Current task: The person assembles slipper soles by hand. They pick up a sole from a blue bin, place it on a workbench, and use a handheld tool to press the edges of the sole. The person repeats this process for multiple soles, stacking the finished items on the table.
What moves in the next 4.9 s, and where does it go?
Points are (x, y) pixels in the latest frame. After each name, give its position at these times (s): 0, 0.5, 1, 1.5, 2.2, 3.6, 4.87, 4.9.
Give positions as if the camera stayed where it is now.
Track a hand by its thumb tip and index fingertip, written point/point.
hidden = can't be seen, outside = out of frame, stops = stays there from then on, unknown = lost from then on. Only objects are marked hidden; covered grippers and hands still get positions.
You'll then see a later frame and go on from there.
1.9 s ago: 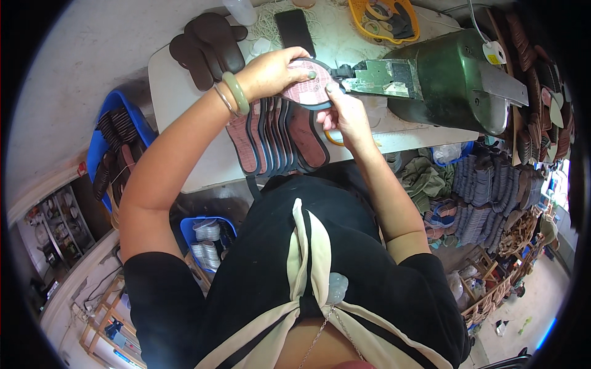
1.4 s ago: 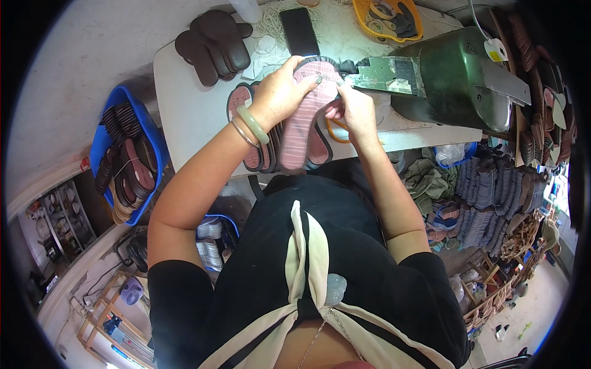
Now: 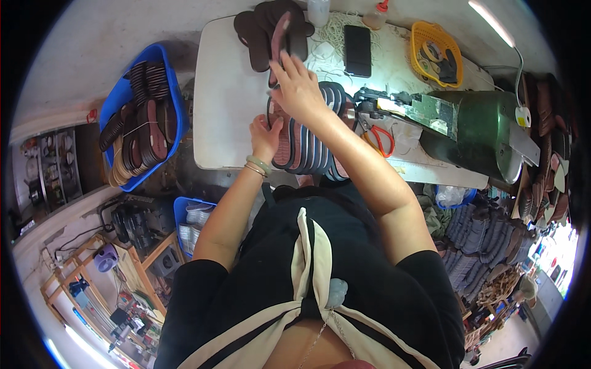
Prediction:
pink and brown slipper sole: (280, 42) (292, 65) (294, 62) (293, 24) stops
pink and brown slipper sole: (280, 134) (295, 125) (305, 130) (315, 123) (361, 114) (330, 232) (384, 100) (387, 99)
left hand: (279, 120)/(260, 117) (284, 121)/(275, 119) (276, 81)/(269, 72) (271, 80)/(271, 74) (346, 117)/(351, 111) (344, 164)/(356, 151) (359, 100)/(361, 91) (362, 98)/(363, 90)
right hand: (278, 90)/(276, 61) (310, 135)/(318, 116) (315, 152)/(319, 139) (330, 149)/(327, 130) (345, 144)/(365, 115) (361, 129)/(363, 125) (355, 149)/(377, 111) (360, 145)/(381, 108)

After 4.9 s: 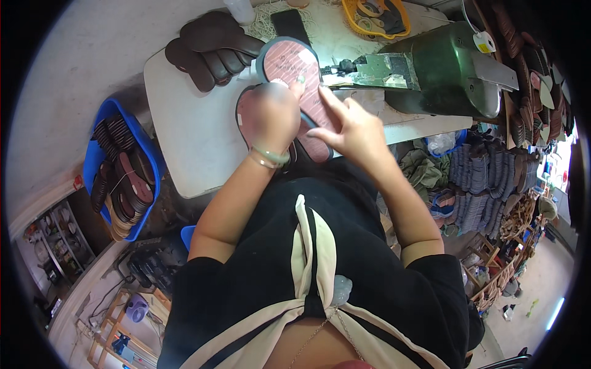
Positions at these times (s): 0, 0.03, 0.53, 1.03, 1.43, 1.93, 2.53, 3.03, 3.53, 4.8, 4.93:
pink and brown slipper sole: (301, 87) (304, 86) (323, 72) (299, 52) (277, 76) (293, 116) (336, 109) (318, 82) (305, 73) (318, 107) (320, 103)
left hand: (301, 87)/(302, 76) (304, 84)/(304, 74) (312, 56)/(305, 55) (327, 69)/(323, 59) (319, 72)/(319, 64) (320, 74)/(313, 58) (318, 64)/(298, 56) (304, 34)/(281, 31) (311, 77)/(317, 57) (321, 83)/(297, 65) (321, 77)/(292, 59)
right hand: (313, 137)/(323, 90) (317, 130)/(327, 86) (348, 112)/(332, 123) (325, 86)/(313, 100) (333, 87)/(325, 101) (332, 104)/(320, 113) (332, 159)/(319, 162) (320, 123)/(309, 126) (322, 99)/(309, 109) (322, 118)/(314, 111) (324, 126)/(314, 112)

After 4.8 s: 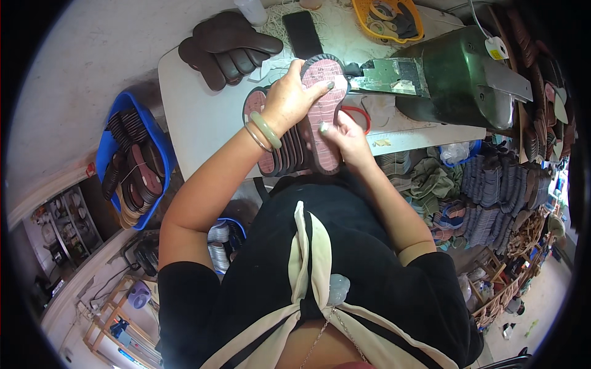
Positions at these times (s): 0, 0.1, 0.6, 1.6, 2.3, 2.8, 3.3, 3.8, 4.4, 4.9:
pink and brown slipper sole: (322, 111) (324, 107) (333, 90) (223, 42) stops
pink and brown slipper sole: (260, 132) (260, 132) (260, 132) (284, 127) (290, 127) (308, 94) (330, 83) (305, 55) (281, 82) (305, 128)
left hand: (327, 87)/(305, 67) (328, 81)/(300, 62) (327, 65)/(299, 57) (272, 131)/(272, 134) (286, 128)/(291, 121) (305, 89)/(309, 81) (319, 61)/(315, 62) (330, 75)/(329, 61) (327, 74)/(327, 62) (327, 80)/(319, 63)
right hand: (327, 122)/(320, 114) (328, 130)/(320, 116) (359, 120)/(348, 116) (291, 131)/(295, 114) (304, 132)/(302, 123) (324, 132)/(333, 90) (359, 117)/(344, 126) (329, 90)/(320, 100) (339, 87)/(332, 101) (335, 131)/(323, 137)

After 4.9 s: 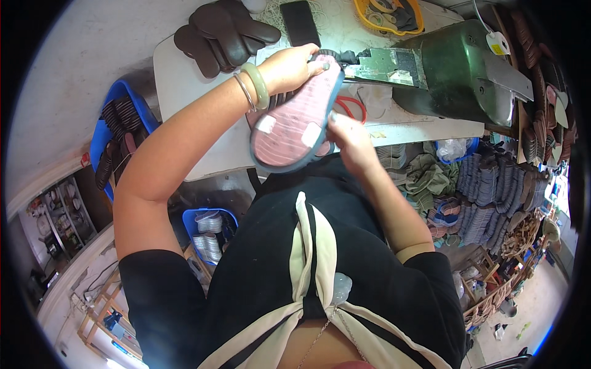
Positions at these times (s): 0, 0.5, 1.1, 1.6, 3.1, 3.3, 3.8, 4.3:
pink and brown slipper sole: (298, 115) (333, 99) (317, 67) (304, 60) (330, 86) (332, 81) (217, 107) (208, 103)
pink and brown slipper sole: (263, 122) (263, 122) (263, 122) (263, 122) (263, 122) (263, 122) (263, 122) (278, 134)
left hand: (322, 68)/(315, 51) (324, 50)/(301, 47) (303, 25)/(281, 19) (319, 66)/(323, 47) (323, 58)/(291, 43) (323, 51)/(292, 41) (220, 100)/(223, 95) (261, 114)/(240, 94)
right hand: (329, 119)/(317, 125) (328, 144)/(315, 147) (319, 107)/(309, 111) (327, 84)/(315, 98) (351, 113)/(338, 107) (360, 111)/(349, 106) (239, 155)/(232, 131) (278, 122)/(276, 111)

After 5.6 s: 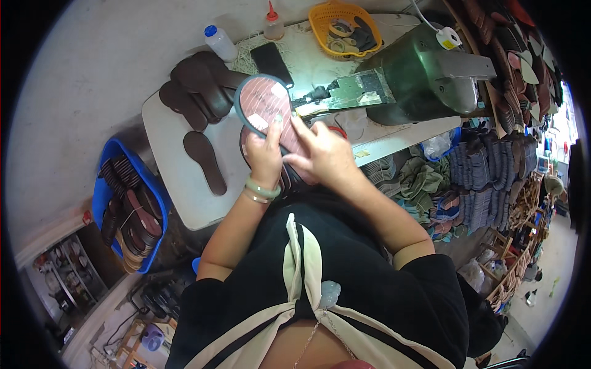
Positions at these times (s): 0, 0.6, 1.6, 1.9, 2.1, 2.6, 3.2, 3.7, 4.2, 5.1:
pink and brown slipper sole: (277, 125) (294, 92) (269, 141) (286, 155) (309, 153) (299, 169) (344, 281) (385, 277) (454, 234) (480, 204)
left hand: (276, 122)/(277, 114) (292, 81)/(259, 68) (301, 105)/(296, 91) (300, 106)/(289, 92) (303, 105)/(288, 96) (287, 108)/(280, 100) (304, 200)/(305, 186) (347, 193)/(351, 181) (417, 151)/(425, 148) (468, 167)/(480, 150)
right hand: (291, 161)/(297, 118) (317, 128)/(307, 140) (319, 124)/(312, 133) (314, 159)/(302, 167) (313, 199)/(297, 196) (304, 205)/(292, 198) (327, 213)/(320, 186) (366, 210)/(358, 185) (425, 178)/(423, 155) (474, 173)/(487, 167)

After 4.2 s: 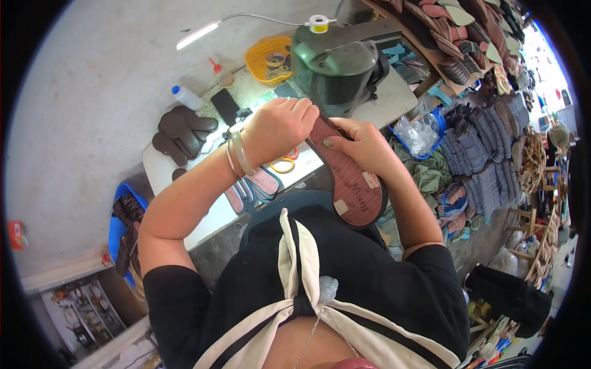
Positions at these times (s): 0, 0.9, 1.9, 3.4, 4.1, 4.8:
pink and brown slipper sole: (344, 169) (343, 126) (341, 123) (297, 138) (302, 134) (265, 178)
left hand: (303, 120)/(307, 114) (349, 107)/(358, 87) (340, 125)/(350, 103) (309, 147)/(313, 134) (308, 136)/(309, 116) (287, 125)/(288, 114)
right hand: (329, 142)/(324, 125) (364, 110)/(370, 97) (366, 119)/(370, 113) (327, 150)/(315, 153) (325, 138)/(332, 124) (302, 114)/(303, 108)

